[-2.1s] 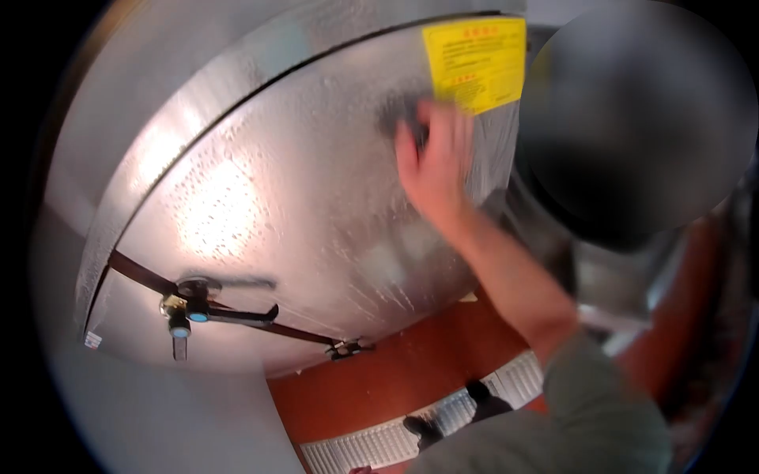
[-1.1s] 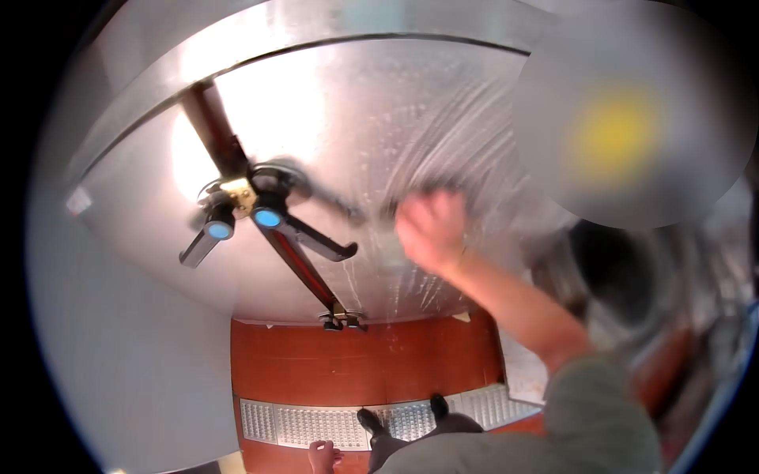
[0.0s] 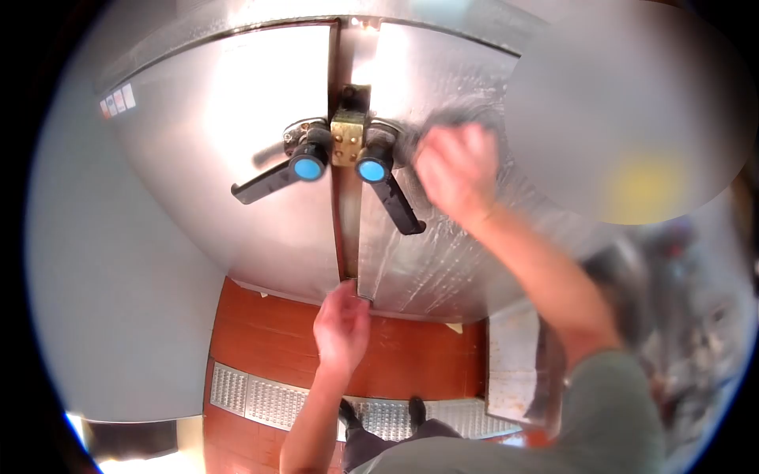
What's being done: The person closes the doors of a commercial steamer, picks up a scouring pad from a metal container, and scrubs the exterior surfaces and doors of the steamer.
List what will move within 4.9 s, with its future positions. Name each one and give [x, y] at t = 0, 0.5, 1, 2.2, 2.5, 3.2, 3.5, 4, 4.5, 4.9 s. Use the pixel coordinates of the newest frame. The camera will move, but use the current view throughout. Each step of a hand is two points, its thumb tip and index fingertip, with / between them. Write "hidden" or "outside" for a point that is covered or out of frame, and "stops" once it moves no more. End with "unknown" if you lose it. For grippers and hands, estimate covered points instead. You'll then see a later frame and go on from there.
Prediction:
steel wool scouring pad: [448, 133] [443, 171] [508, 77] [659, 196] [578, 255] [596, 249] [543, 281] [542, 268] [543, 264] [490, 289]
left hand: [360, 307]/[352, 296] [400, 239]/[417, 222] [402, 227]/[414, 214] [425, 230]/[439, 213] [426, 232]/[439, 215] [442, 230]/[443, 222] [437, 231]/[437, 223] [422, 226]/[421, 221] [452, 244]/[458, 234] [449, 248]/[462, 244]
right hand: [432, 167]/[433, 162] [441, 184]/[440, 177] [489, 86]/[490, 81] [632, 194]/[637, 195] [583, 250]/[589, 254] [591, 257]/[597, 259] [543, 282]/[547, 283] [538, 273]/[542, 274] [542, 270]/[546, 272] [495, 289]/[496, 292]

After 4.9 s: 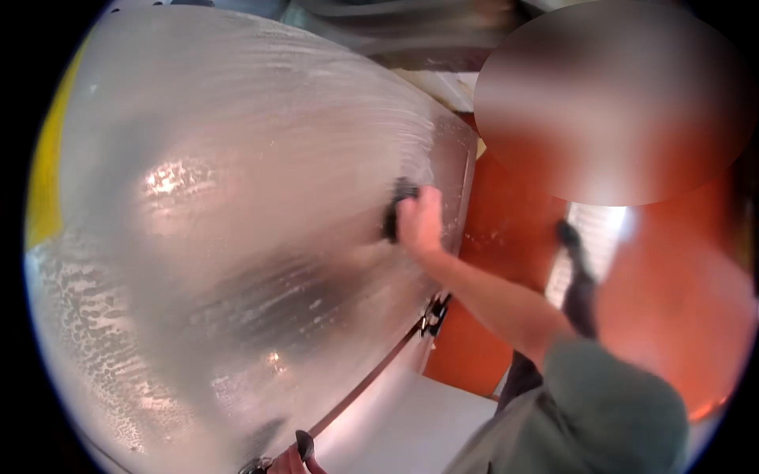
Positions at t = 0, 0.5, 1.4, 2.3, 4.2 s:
steel wool scouring pad: [401, 207] [344, 235] [361, 268] [214, 335] [587, 3]
left hand: [305, 441]/[295, 449] [306, 447]/[293, 448] [298, 440]/[287, 444] [293, 448]/[285, 446] [518, 417]/[521, 414]
right hand: [402, 199]/[409, 189] [346, 248]/[350, 227] [355, 283]/[360, 265] [239, 356]/[220, 349] [587, 5]/outside

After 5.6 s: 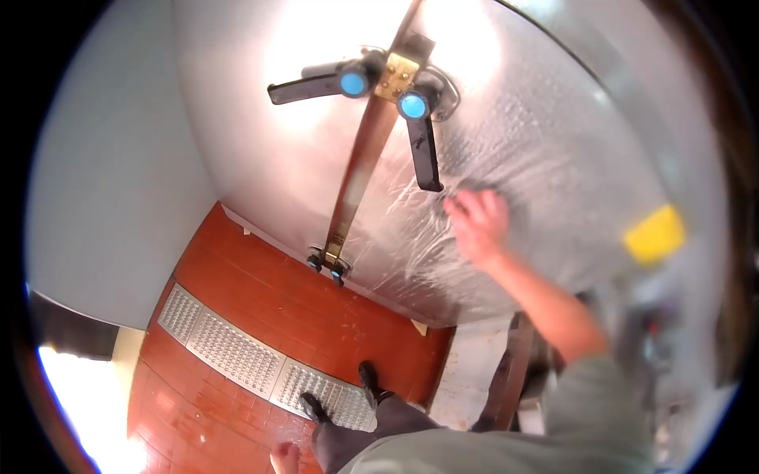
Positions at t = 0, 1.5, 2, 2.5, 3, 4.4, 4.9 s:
steel wool scouring pad: [472, 196] [442, 182] [415, 134] [395, 163] [369, 184] [440, 144] [439, 172]
left hand: [293, 443]/[291, 441] [447, 216]/[425, 193] [423, 137]/[408, 128] [393, 155]/[387, 156] [377, 185]/[370, 187] [455, 163]/[431, 145] [500, 182]/[483, 161]
right hand: [465, 213]/[454, 198] [450, 212]/[458, 183] [629, 174]/[629, 166] [630, 171]/[627, 164] [639, 182]/[638, 175] [629, 192]/[629, 184] [631, 195]/[633, 189]

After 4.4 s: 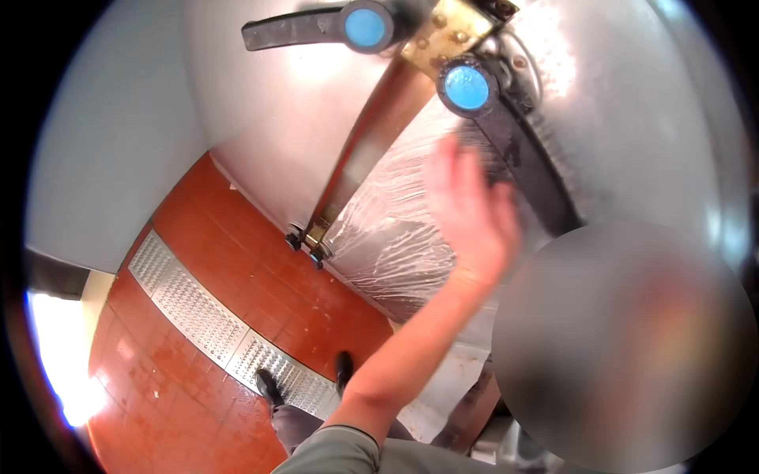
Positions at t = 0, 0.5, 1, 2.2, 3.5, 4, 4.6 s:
steel wool scouring pad: [477, 154] [462, 190] [450, 216] [343, 252] [337, 248] [355, 266] [384, 296]
left hand: [490, 186]/[464, 152] [543, 231]/[532, 198] [445, 226]/[418, 209] [335, 246]/[332, 246] [332, 241]/[331, 242] [349, 259]/[346, 260] [374, 286]/[374, 289]
right hand: [675, 283]/[679, 275] [676, 287]/[681, 282] [675, 304]/[679, 295] [647, 297]/[656, 301] [629, 306]/[637, 304] [656, 314]/[665, 307] [574, 320]/[583, 310]

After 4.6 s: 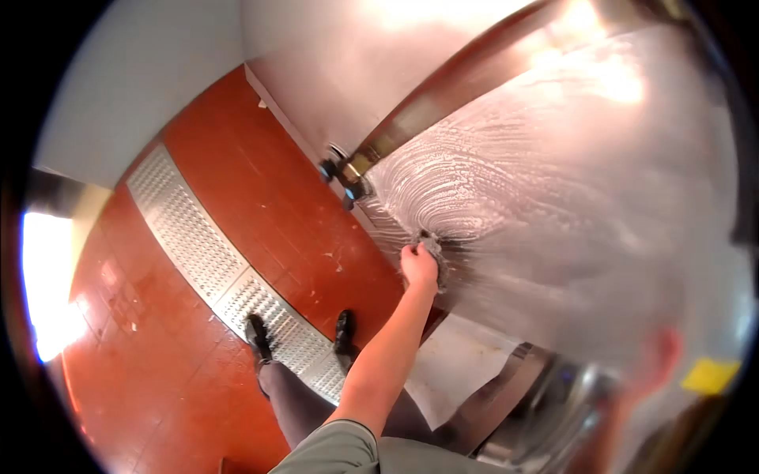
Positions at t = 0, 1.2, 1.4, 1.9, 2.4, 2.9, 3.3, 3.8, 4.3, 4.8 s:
steel wool scouring pad: [429, 258] [497, 335] [498, 325] [561, 322] [426, 270] [414, 274] [469, 297] [509, 312] [509, 329] [460, 308]
left hand: [420, 244]/[418, 247] [425, 300]/[422, 279] [378, 187]/[380, 168] [422, 180]/[416, 174] [388, 80]/[396, 74] [437, 147]/[432, 156] [375, 187]/[372, 180] [392, 270]/[392, 263] [392, 264]/[401, 261] [396, 269]/[404, 265]
right hand: [653, 338]/[663, 329] [509, 347]/[508, 332] [506, 339]/[502, 327] [553, 308]/[561, 335] [426, 268]/[427, 278] [411, 273]/[413, 277] [467, 294]/[471, 297] [493, 308]/[500, 316] [502, 323]/[513, 334] [457, 307]/[462, 312]

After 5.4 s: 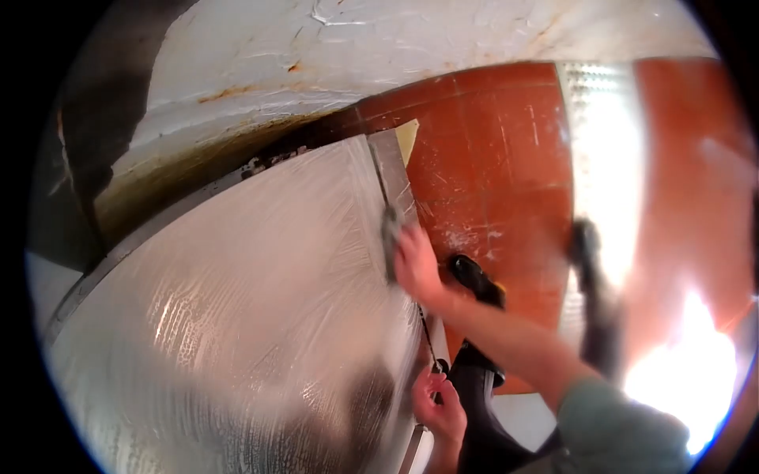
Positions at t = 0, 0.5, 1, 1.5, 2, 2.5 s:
steel wool scouring pad: [393, 242] [410, 247] [413, 216] [416, 301] [400, 344] [425, 329]
left hand: [444, 382]/[425, 370] [446, 378]/[428, 364] [451, 371]/[432, 352] [456, 418]/[437, 402] [434, 461]/[428, 452] [448, 444]/[446, 437]
right hand: [400, 245]/[389, 226] [409, 241]/[405, 230] [413, 216]/[413, 212] [416, 291]/[417, 290] [404, 344]/[403, 331] [424, 329]/[424, 326]

